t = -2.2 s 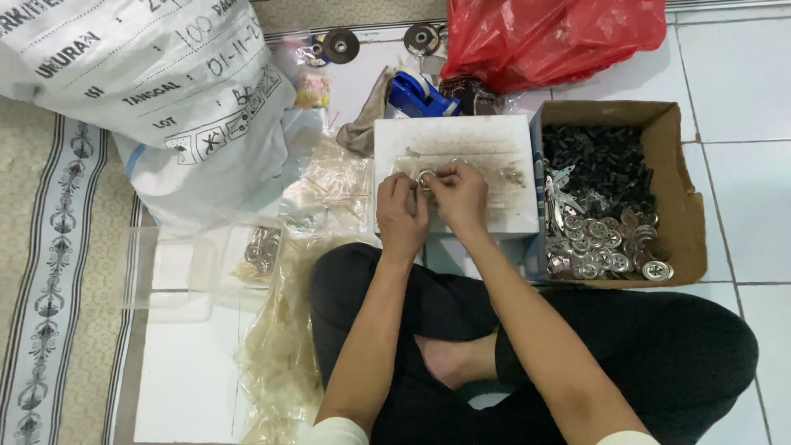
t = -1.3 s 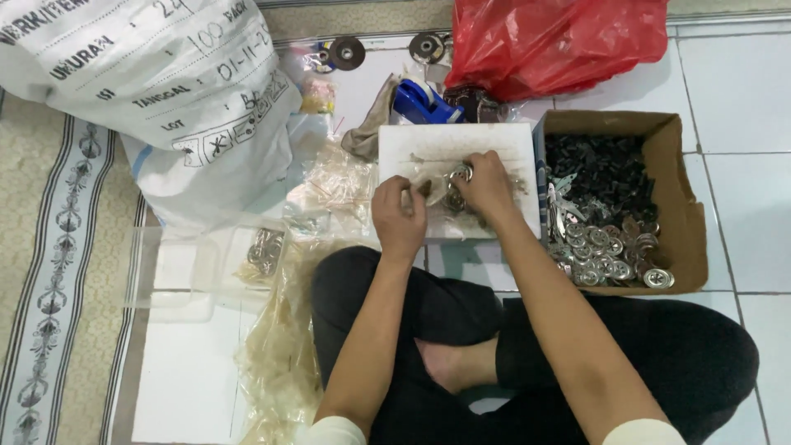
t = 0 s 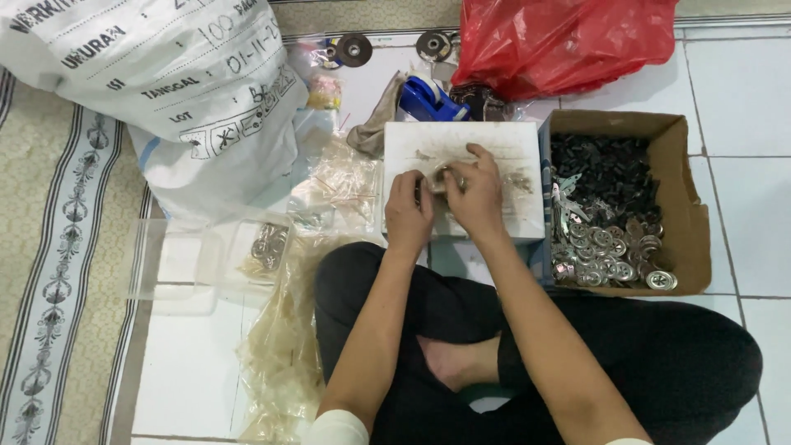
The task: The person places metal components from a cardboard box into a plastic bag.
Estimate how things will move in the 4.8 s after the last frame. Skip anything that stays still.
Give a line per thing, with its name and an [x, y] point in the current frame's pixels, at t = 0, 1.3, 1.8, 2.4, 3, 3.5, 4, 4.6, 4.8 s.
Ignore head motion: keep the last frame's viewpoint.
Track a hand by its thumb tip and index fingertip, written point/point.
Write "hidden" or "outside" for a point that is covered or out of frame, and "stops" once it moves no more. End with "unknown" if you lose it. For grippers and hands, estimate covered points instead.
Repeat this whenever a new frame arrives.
small clear plastic bag: [435, 183] [419, 176] [424, 174] [432, 176] [440, 178] [456, 197] [449, 198] [449, 191] [456, 200]
round silver metal component: hidden [456, 195] [434, 187] hidden hidden hidden hidden hidden hidden
left hand: [422, 183]/[424, 180] [428, 186]/[427, 181] [430, 187]/[431, 181] [431, 185]/[433, 180] [416, 188]/[418, 169] [434, 199]/[450, 178] [455, 226]/[460, 220] [440, 220]/[437, 212] [443, 201]/[454, 174]
right hand: [449, 174]/[450, 168] [458, 206]/[461, 189] [435, 187]/[433, 182] [466, 191]/[471, 177] [462, 185]/[460, 154] [478, 223]/[476, 216] [466, 192]/[443, 181] [466, 181]/[461, 163] [459, 223]/[454, 203]

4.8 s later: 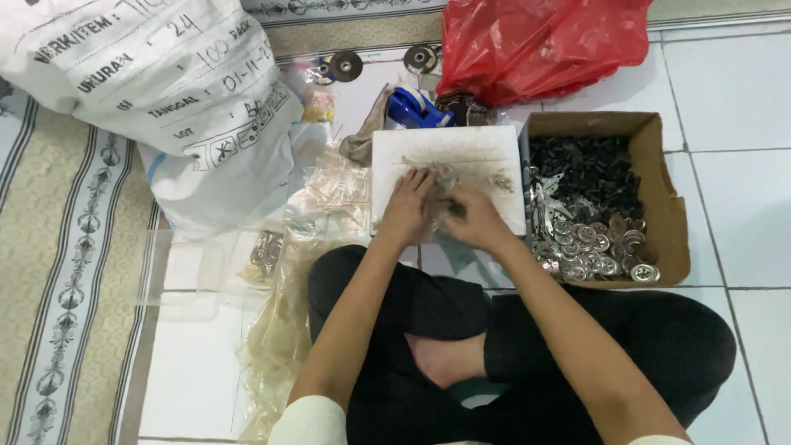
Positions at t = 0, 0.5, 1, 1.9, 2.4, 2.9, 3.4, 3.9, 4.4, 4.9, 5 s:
small clear plastic bag: [439, 198] [442, 197] [440, 195] [439, 196] [440, 201] [449, 184] stops
left hand: [426, 200]/[436, 173] [423, 197]/[430, 169] [440, 237]/[441, 211] [430, 234]/[427, 229] [441, 253]/[437, 212] [462, 232]/[444, 171] [433, 236]/[436, 226] [443, 202]/[446, 177] [440, 199]/[444, 167] [439, 246]/[442, 205] [429, 272]/[439, 228]
right hand: [442, 220]/[437, 202] [450, 237]/[452, 229] [462, 237]/[459, 221] [459, 230]/[462, 221] [461, 241]/[453, 220] [474, 237]/[467, 221] [466, 215]/[448, 197] [457, 233]/[448, 200] [470, 266]/[457, 252] [476, 253]/[458, 207] [475, 247]/[456, 221]

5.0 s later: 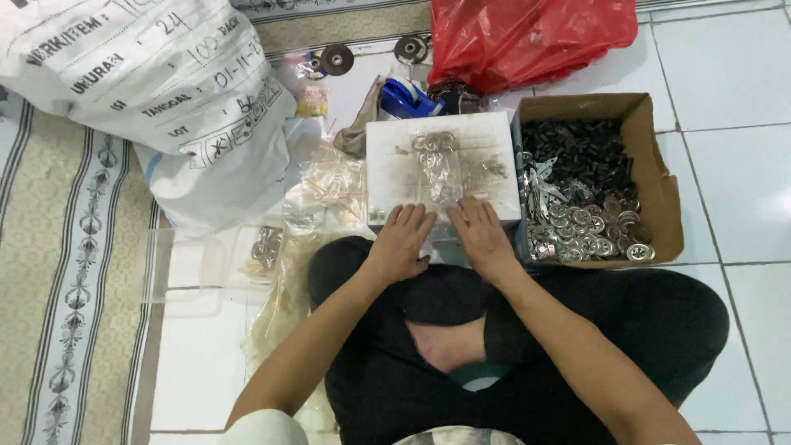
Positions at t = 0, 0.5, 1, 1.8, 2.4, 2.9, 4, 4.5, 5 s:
small clear plastic bag: [439, 172] [439, 174] [437, 173] [436, 161] [436, 157] stops
strip of clear tape: hidden hidden hidden hidden hidden hidden hidden [429, 90] [439, 108]
left hand: [425, 260]/[434, 216] [427, 211]/[426, 219] [424, 214]/[428, 203] [425, 181]/[425, 182] [440, 189]/[439, 176] [472, 204]/[454, 177] stops
right hand: [470, 234]/[451, 209] [457, 206]/[458, 204] [451, 221]/[454, 205] [460, 175]/[459, 179] [456, 174]/[461, 176] [452, 108]/[453, 102] [427, 89]/[433, 97] [431, 90]/[435, 93] [440, 108]/[449, 108]

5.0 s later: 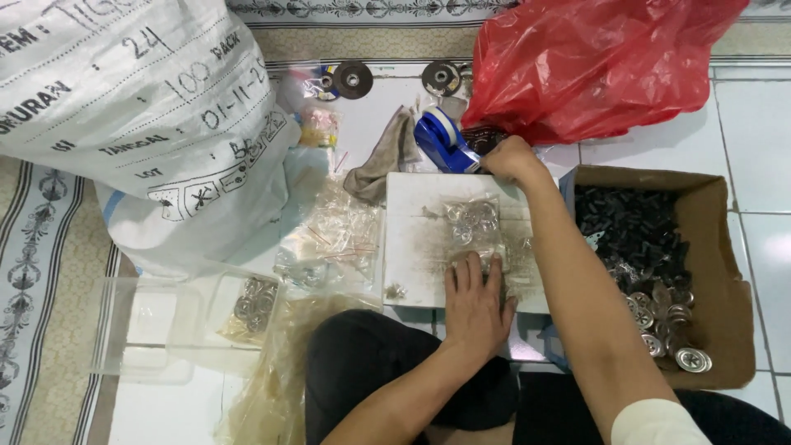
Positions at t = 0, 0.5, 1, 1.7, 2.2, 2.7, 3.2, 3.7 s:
small clear plastic bag: [473, 227] [473, 227] [474, 230] [474, 228] [474, 231] [480, 227] [485, 272] [493, 266]
strip of clear tape: [476, 159] [480, 162] [509, 162] [481, 238] [476, 245] hidden hidden hidden
left hand: [514, 299]/[496, 259] [514, 299]/[495, 257] [516, 299]/[496, 259] [510, 306]/[494, 269] [494, 304]/[482, 261] [486, 259]/[485, 251] [443, 246]/[459, 241] [480, 272]/[478, 258]
right hand: [479, 162]/[487, 160] [479, 172]/[488, 163] [515, 171]/[518, 162] [480, 244]/[489, 233] [476, 256]/[514, 241] [555, 252]/[554, 244] [520, 283]/[525, 283] [507, 250]/[504, 251]

